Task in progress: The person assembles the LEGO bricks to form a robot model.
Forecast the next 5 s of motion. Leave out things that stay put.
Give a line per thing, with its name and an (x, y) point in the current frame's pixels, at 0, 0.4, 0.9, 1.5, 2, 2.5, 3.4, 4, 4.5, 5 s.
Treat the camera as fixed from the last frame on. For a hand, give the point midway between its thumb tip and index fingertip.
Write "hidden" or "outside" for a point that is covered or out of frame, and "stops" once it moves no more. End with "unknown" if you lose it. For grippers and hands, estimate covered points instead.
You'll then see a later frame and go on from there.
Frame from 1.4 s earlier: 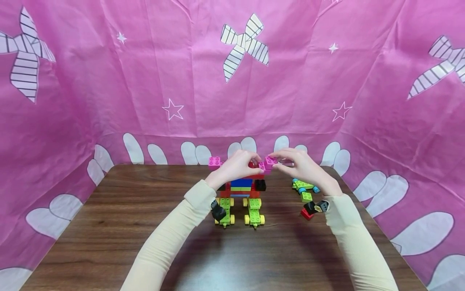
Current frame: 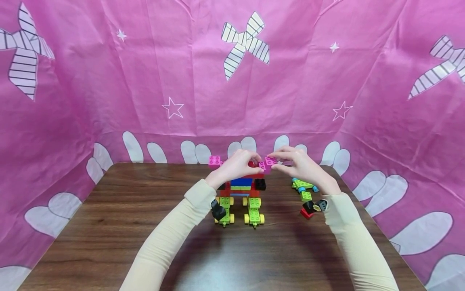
left hand: (268, 168) (268, 168) (268, 168) (268, 168) (258, 167) (241, 166) (227, 166) (222, 166) stops
right hand: (276, 164) (275, 165) (275, 165) (275, 165) (275, 165) (283, 165) (307, 189) (311, 208) (311, 214) (312, 214)

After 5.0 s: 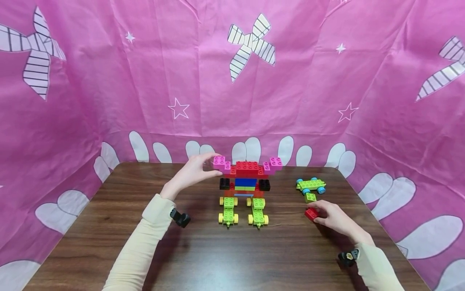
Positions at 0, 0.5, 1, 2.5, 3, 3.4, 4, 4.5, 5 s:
red square brick: (312, 214) (310, 214) (310, 210) (303, 168) (288, 157) (276, 157) (259, 160) (253, 161) (248, 161)
right hand: (317, 216) (317, 217) (317, 212) (309, 171) (294, 160) (283, 159) (265, 162) (258, 163) (255, 163)

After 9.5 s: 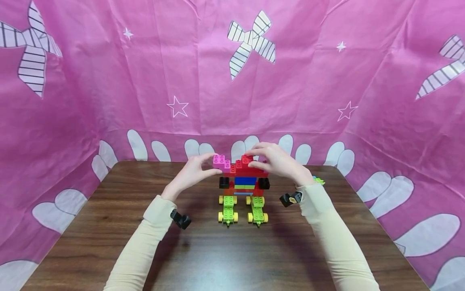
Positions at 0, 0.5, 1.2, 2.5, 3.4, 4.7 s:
right hand: (251, 162) (250, 163) (250, 164) (286, 156) (314, 184) (320, 203)

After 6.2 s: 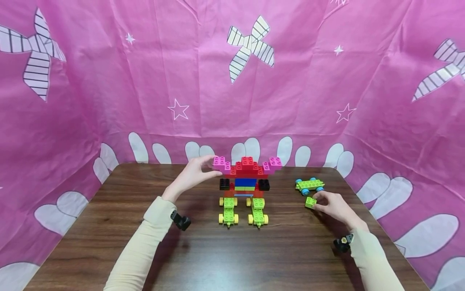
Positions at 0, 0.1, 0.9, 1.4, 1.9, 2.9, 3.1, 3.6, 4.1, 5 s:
lime green square brick: (310, 203) (310, 201) (309, 177) (303, 163) (293, 153) (264, 150) (260, 152) (253, 154) (250, 156) (248, 158)
right hand: (320, 204) (320, 203) (318, 179) (313, 165) (302, 155) (272, 152) (267, 154) (261, 157) (258, 158) (254, 158)

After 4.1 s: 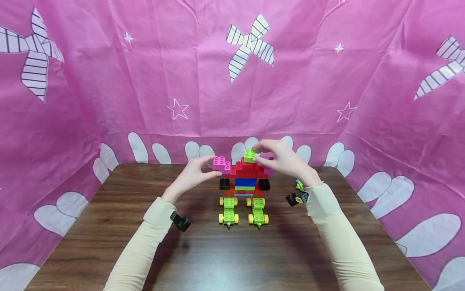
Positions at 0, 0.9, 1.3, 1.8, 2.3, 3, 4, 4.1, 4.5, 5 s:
right hand: (258, 158) (254, 158) (253, 157) (254, 160) (253, 160) (253, 160) (268, 154) (272, 153) (288, 153) (302, 161)

